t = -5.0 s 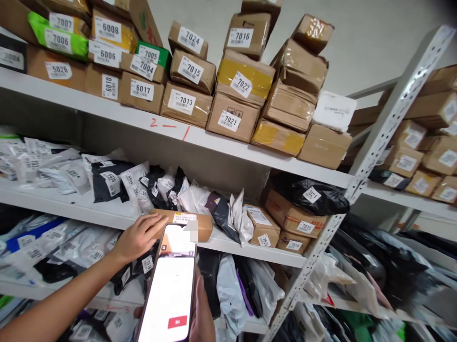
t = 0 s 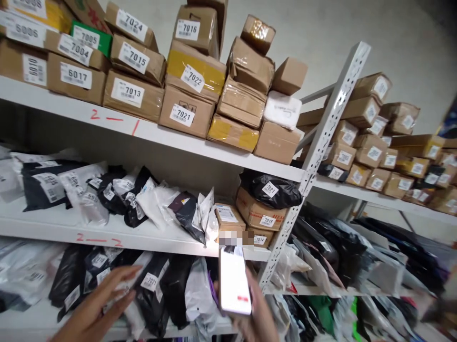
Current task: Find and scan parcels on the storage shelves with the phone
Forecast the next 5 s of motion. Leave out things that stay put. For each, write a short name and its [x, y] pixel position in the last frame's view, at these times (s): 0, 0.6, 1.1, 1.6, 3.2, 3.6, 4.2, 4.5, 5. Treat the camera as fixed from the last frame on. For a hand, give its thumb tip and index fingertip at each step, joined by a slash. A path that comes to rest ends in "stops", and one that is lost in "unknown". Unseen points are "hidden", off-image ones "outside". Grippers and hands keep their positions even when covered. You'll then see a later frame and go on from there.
smartphone: [234, 279] [220, 210] [219, 209] [219, 209] [218, 212] [157, 249] [125, 286] [121, 282] [121, 278]
dark mailer bag with yellow mark: [187, 214] [187, 214] [187, 206] [187, 206] [183, 203] stops
left hand: [136, 281]/[147, 266] [145, 186]/[157, 183] [153, 193]/[159, 200] [163, 191]/[164, 195] unknown
right hand: [239, 287]/[229, 279] [216, 207]/[233, 214] [168, 222]/[184, 204] [172, 218]/[184, 198] [213, 229]/[227, 219] [140, 260]/[171, 252] [132, 283]/[150, 279] [125, 287]/[145, 272] [121, 289]/[143, 270]

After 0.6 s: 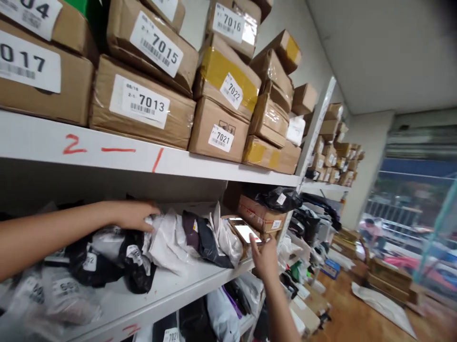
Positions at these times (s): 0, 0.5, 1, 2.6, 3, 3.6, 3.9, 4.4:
smartphone: [245, 231] [247, 231] [247, 231] [244, 233] [207, 314] outside outside outside
dark mailer bag with yellow mark: [204, 237] [201, 235] [199, 233] [194, 233] stops
left hand: [146, 230]/[158, 219] [156, 234]/[165, 239] [168, 226]/[169, 231] unknown
right hand: [246, 231]/[256, 230] [197, 268]/[207, 237] [194, 259]/[199, 228] [242, 252]/[247, 235] outside/[214, 304] outside outside outside

